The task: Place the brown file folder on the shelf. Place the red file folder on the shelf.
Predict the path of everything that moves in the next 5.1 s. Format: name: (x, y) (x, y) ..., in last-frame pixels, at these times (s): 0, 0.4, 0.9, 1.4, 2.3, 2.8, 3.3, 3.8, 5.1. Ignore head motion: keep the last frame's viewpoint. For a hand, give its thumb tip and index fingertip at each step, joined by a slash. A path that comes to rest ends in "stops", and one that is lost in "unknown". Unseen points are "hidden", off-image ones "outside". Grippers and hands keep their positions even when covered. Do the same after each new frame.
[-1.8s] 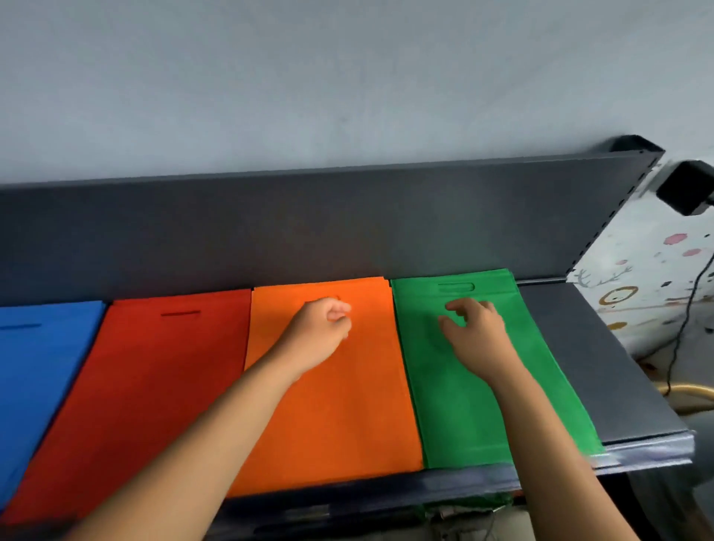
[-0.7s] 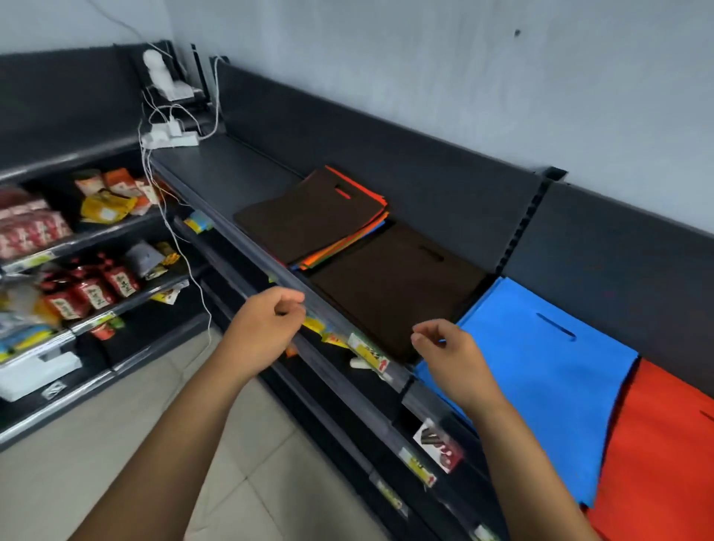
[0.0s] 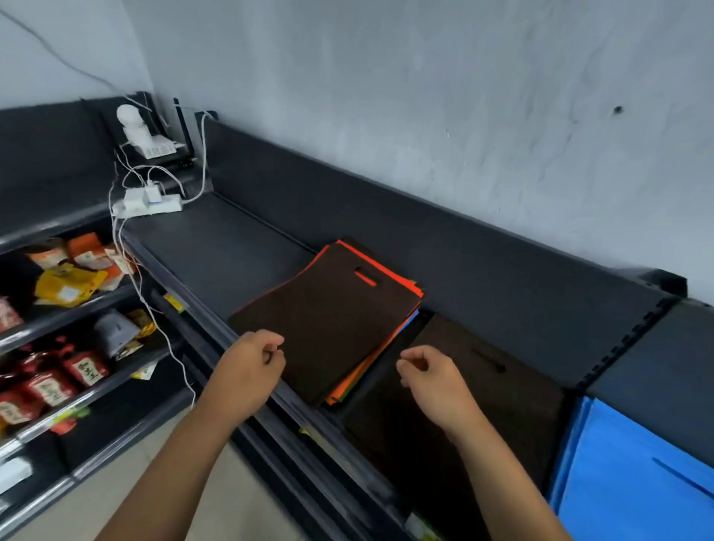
brown bag-style folders: (329, 318) (330, 322) (335, 340) (334, 348) (334, 340) (332, 328) (368, 353) (455, 424) (406, 367)
red bag-style folders: (382, 269) (382, 269) (382, 269) (382, 269) (382, 269) (382, 269) (382, 269) (382, 269) (343, 342)
left hand: (279, 352)/(283, 340) (300, 304)/(298, 282) (307, 309)/(316, 291) (298, 303)/(310, 286) (317, 292)/(326, 283) (322, 277)/(320, 283) (350, 305)/(371, 294) (435, 346)/(433, 348) (297, 295)/(316, 290)
right hand: (398, 361)/(398, 359) (390, 345)/(396, 344) (388, 347)/(388, 342) (388, 354)/(398, 355) (391, 354)/(387, 349) (397, 344)/(395, 339) (447, 363)/(444, 360) (536, 437)/(552, 445) (380, 329)/(400, 336)

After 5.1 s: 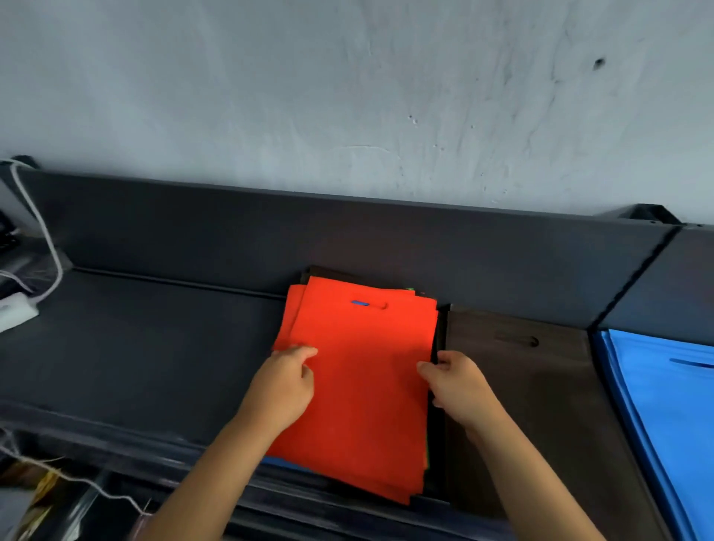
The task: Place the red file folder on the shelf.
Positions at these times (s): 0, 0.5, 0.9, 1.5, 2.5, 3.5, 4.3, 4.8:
red bag-style folders: (359, 385) (339, 396) (353, 389) (357, 384) (362, 363) (353, 362) (387, 441) outside
left hand: (303, 368)/(318, 348) (322, 361)/(325, 334) (322, 355)/(320, 326) (318, 348)/(316, 324) (296, 325)/(302, 336) (303, 312)/(312, 327) (359, 348)/(366, 328) (679, 486)/(678, 451)
right hand: (419, 361)/(433, 355) (439, 373)/(440, 377) (454, 376)/(452, 366) (442, 371)/(443, 366) (443, 364)/(435, 355) (438, 357)/(432, 347) (495, 412)/(484, 396) outside

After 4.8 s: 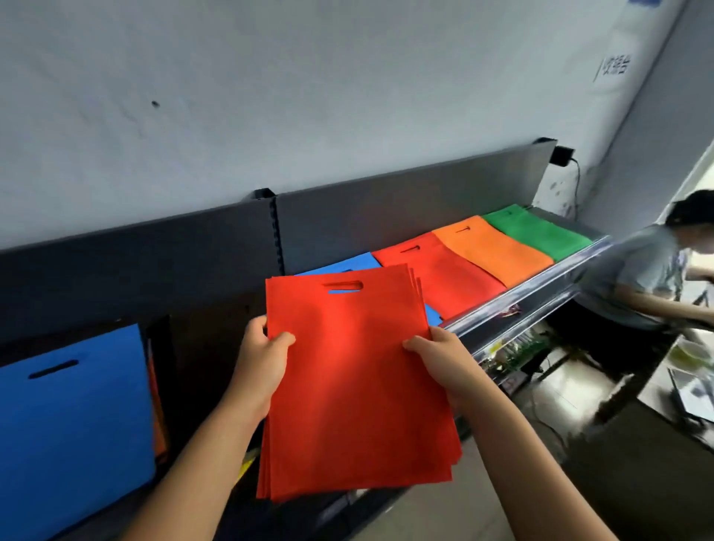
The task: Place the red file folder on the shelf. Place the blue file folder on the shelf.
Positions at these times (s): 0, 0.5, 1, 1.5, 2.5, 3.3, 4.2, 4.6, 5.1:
red bag-style folders: (355, 379) (496, 364) (467, 304) (437, 285) (430, 273) stops
blue bag-style folders: (73, 429) (73, 429) (73, 429) (73, 429) (73, 429) (73, 429) (73, 429) (102, 431) (117, 432)
left hand: (290, 335)/(285, 317) (449, 311)/(443, 299) (433, 257)/(412, 254) (407, 260)/(405, 260) (357, 329)/(349, 321) outside outside (31, 427)/outside (6, 423)/outside
right hand: (405, 347)/(402, 346) (565, 349)/(558, 346) (519, 283)/(518, 275) (468, 258)/(466, 258) (390, 288)/(383, 288) (282, 437)/(273, 435) (148, 376)/(147, 377) (138, 381)/(158, 386) (149, 374)/(156, 377)

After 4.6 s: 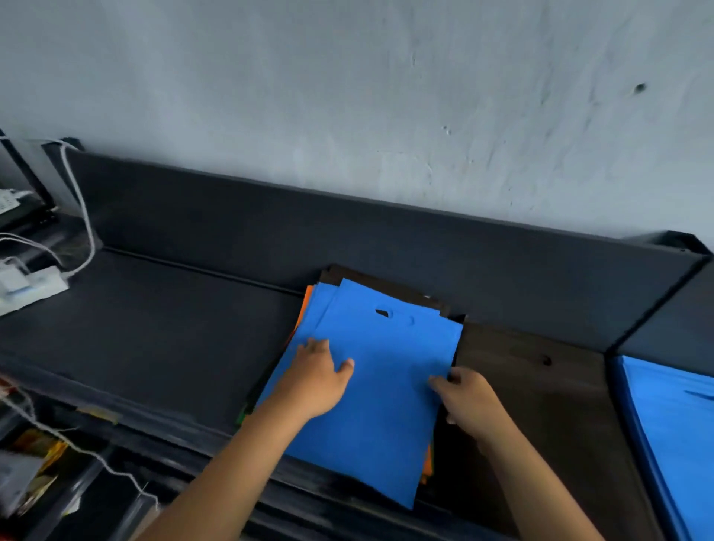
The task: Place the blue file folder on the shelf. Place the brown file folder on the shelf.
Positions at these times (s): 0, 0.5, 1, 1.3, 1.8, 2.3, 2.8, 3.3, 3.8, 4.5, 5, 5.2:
blue bag-style folders: (374, 385) (380, 398) (375, 396) (372, 402) (471, 413) (703, 491) outside outside stops
brown bag-style folders: (374, 282) (374, 282) (374, 282) (374, 282) (374, 282) (374, 282) (374, 282) (374, 282) (374, 282) (374, 383) (380, 390) (387, 392)
left hand: (349, 358)/(321, 338) (339, 345)/(327, 328) (329, 323)/(328, 311) (332, 322)/(323, 309) (415, 342)/(431, 307) (649, 417)/(641, 369) (673, 434)/(675, 433) (619, 397)/(611, 379) (402, 343)/(405, 329) (331, 359)/(338, 335) (327, 343)/(331, 317) (328, 346)/(329, 319)
right hand: (429, 377)/(436, 390) (439, 376)/(441, 382) (426, 380)/(436, 371) (422, 386)/(443, 352) (568, 413)/(546, 376) outside outside outside (513, 374)/(512, 360) (430, 380)/(435, 378) (444, 381)/(447, 378) (458, 379)/(461, 374)

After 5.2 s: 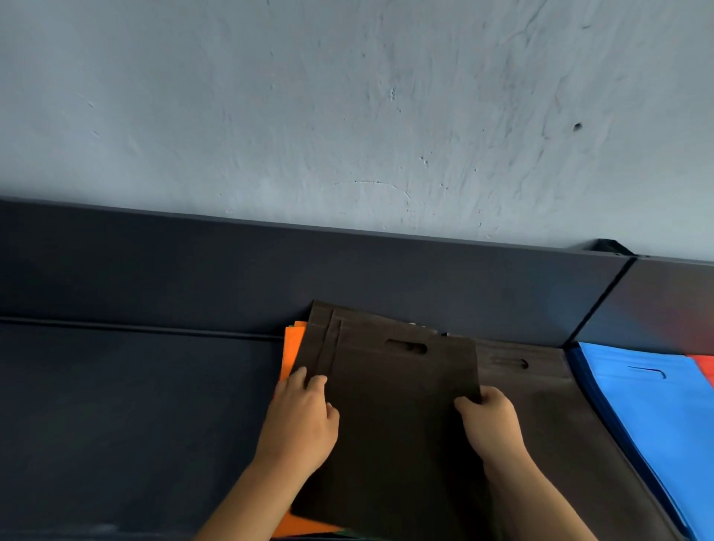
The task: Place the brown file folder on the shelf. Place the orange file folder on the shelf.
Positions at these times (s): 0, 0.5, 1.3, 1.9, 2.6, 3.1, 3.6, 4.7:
brown bag-style folders: (396, 429) (394, 421) (461, 412) (543, 435) (555, 435) stops
orange bag-style folders: (291, 348) (291, 348) (291, 348) (291, 348) (291, 348) (353, 422) (394, 434) (395, 433)
left hand: (330, 394)/(322, 363) (336, 386)/(329, 360) (404, 383)/(388, 354) (482, 394)/(466, 371) (448, 386)/(445, 366) (328, 414)/(295, 386) (334, 422)/(313, 386) (318, 389)/(312, 366)
right hand: (461, 399)/(461, 394) (454, 399)/(468, 388) (524, 393)/(530, 381) (597, 406)/(601, 397) (550, 389)/(544, 367) (437, 403)/(437, 389) (465, 406)/(459, 395) (455, 394)/(455, 396)

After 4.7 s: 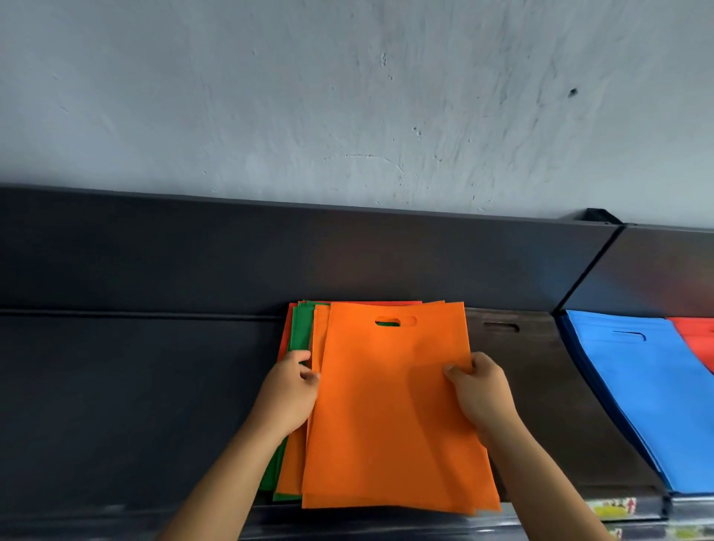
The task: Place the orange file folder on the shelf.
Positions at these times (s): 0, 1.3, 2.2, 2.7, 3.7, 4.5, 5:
orange bag-style folders: (393, 404) (387, 412) (558, 443) outside outside outside outside
left hand: (317, 367)/(310, 344) (339, 363)/(333, 337) (505, 371)/(517, 351) outside outside outside outside
right hand: (451, 364)/(450, 367) (451, 391)/(444, 389) (637, 429)/(623, 433) outside outside outside outside

